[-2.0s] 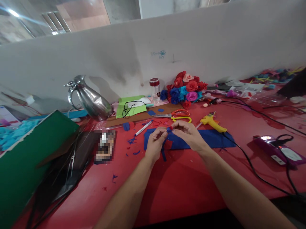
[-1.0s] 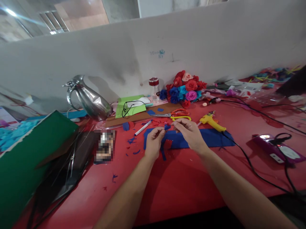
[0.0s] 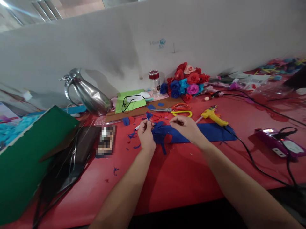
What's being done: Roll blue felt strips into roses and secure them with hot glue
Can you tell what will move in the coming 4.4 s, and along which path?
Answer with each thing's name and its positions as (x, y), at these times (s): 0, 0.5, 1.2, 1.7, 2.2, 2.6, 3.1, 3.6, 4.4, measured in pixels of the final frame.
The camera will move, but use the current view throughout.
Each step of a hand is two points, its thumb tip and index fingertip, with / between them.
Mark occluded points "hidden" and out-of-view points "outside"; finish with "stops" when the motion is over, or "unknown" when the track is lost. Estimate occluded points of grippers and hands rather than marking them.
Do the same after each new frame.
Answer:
blue felt rose bud: (149, 116) (140, 116) (140, 120) (156, 127) (157, 128) (155, 124) (150, 124) (148, 124) (157, 130)
blue felt petal piece: hidden hidden (163, 119) (167, 120) (164, 124) (161, 126) (160, 133) (161, 139) (167, 148)
left hand: (151, 120)/(150, 123) (142, 119)/(143, 123) (143, 125)/(143, 129) (156, 129)/(154, 129) (158, 131)/(155, 130) (157, 129)/(153, 129) (162, 131)/(158, 131) (164, 133)/(161, 132) (171, 141)/(167, 142)
right hand: (171, 125)/(169, 126) (171, 128)/(167, 129) (164, 120)/(165, 122) (169, 120)/(170, 118) (165, 122)/(166, 120) (163, 122)/(165, 124) (160, 136)/(164, 133) (161, 139)/(163, 131) (220, 122)/(220, 120)

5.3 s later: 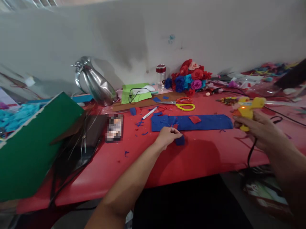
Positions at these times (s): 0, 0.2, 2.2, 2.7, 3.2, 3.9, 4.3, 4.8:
blue felt rose bud: (172, 125) (172, 126) (174, 127) (174, 126) (169, 124) (165, 121) (166, 118) (167, 116)
blue felt petal piece: (180, 140) (180, 140) (181, 141) (180, 140) (178, 133) (172, 123) (175, 117) (174, 116)
yellow hot glue gun: (249, 109) (235, 132) (210, 147) (221, 124) (216, 109) stops
left hand: (183, 135)/(180, 137) (182, 135)/(180, 137) (179, 141)/(179, 140) (178, 140)/(179, 138) (176, 134)/(177, 131) (170, 127)/(169, 124) (165, 118)/(169, 120) (167, 118)/(167, 120)
right hand: (229, 117)/(235, 118) (223, 143)/(223, 142) (202, 154)/(201, 156) (211, 130)/(207, 129) (187, 113)/(185, 111) (172, 124)/(172, 127) (177, 112)/(176, 115) (176, 112)/(175, 114)

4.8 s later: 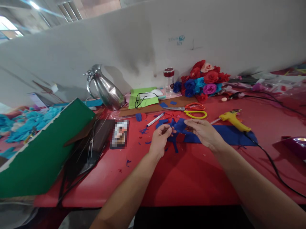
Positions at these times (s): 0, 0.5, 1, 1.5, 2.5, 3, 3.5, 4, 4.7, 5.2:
blue felt rose bud: (173, 125) (174, 128) (177, 127) (177, 127) (180, 127) (180, 126) (179, 126) (177, 123) (178, 124) (179, 125)
left hand: (173, 128)/(173, 129) (175, 129)/(172, 130) (177, 131)/(173, 130) (178, 130)/(174, 130) (179, 133)/(177, 133) (180, 133)/(177, 134) (181, 134)/(178, 132) (177, 131)/(175, 132) (179, 132)/(177, 133) (180, 132)/(177, 134)
right hand: (183, 122)/(182, 124) (184, 120)/(184, 123) (185, 119)/(184, 123) (184, 120)/(184, 124) (182, 122)/(181, 126) (182, 122)/(181, 126) (182, 123)/(180, 126) (182, 123)/(182, 125) (181, 124)/(181, 128) (181, 124)/(183, 131)

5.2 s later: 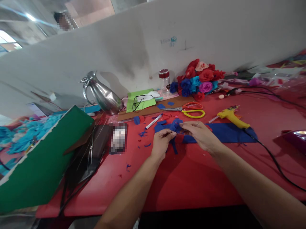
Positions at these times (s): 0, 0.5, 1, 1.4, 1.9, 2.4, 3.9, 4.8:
blue felt rose bud: (177, 126) (176, 126) (171, 123) (171, 122) (170, 121) (169, 122) stops
left hand: (178, 133)/(175, 135) (179, 133)/(175, 135) (175, 131)/(171, 132) (174, 130)/(170, 128) (172, 128)/(170, 128) (172, 128)/(170, 128) (172, 129)/(168, 127) (172, 130)/(169, 123)
right hand: (179, 125)/(181, 131) (178, 124)/(180, 129) (173, 135)/(172, 134) (171, 134)/(172, 135) (173, 134)/(173, 134) (173, 133)/(172, 133) (174, 134)/(173, 136) (174, 135)/(172, 137)

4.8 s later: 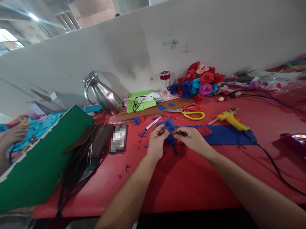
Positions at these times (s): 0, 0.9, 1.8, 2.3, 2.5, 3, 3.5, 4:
left hand: (172, 131)/(169, 125) (172, 131)/(168, 131) (172, 131)/(169, 133) (174, 130)/(172, 134) stops
right hand: (174, 136)/(172, 138) (174, 136)/(173, 137) (174, 137)/(172, 139) (176, 132)/(175, 135) (176, 131)/(175, 134) stops

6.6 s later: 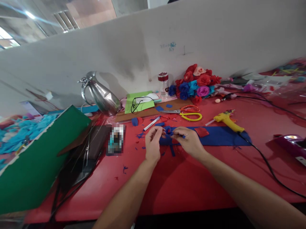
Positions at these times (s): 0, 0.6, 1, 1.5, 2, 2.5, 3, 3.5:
blue felt rose bud: (168, 132) (170, 128) (168, 129) (170, 131) (171, 128) (174, 128) (173, 129) (175, 136)
left hand: (161, 128)/(164, 133) (163, 129)/(166, 132) (172, 133)/(169, 136) (172, 134)/(173, 137) (169, 131)/(169, 134) (171, 133)/(171, 134) (172, 133)/(171, 135) (175, 139)/(175, 139)
right hand: (173, 136)/(174, 141) (171, 133)/(172, 135) (169, 135)/(172, 138) (169, 137)/(172, 139) (174, 134)/(177, 132) (175, 134)/(174, 135) (176, 138)/(169, 138) (183, 133)/(177, 129)

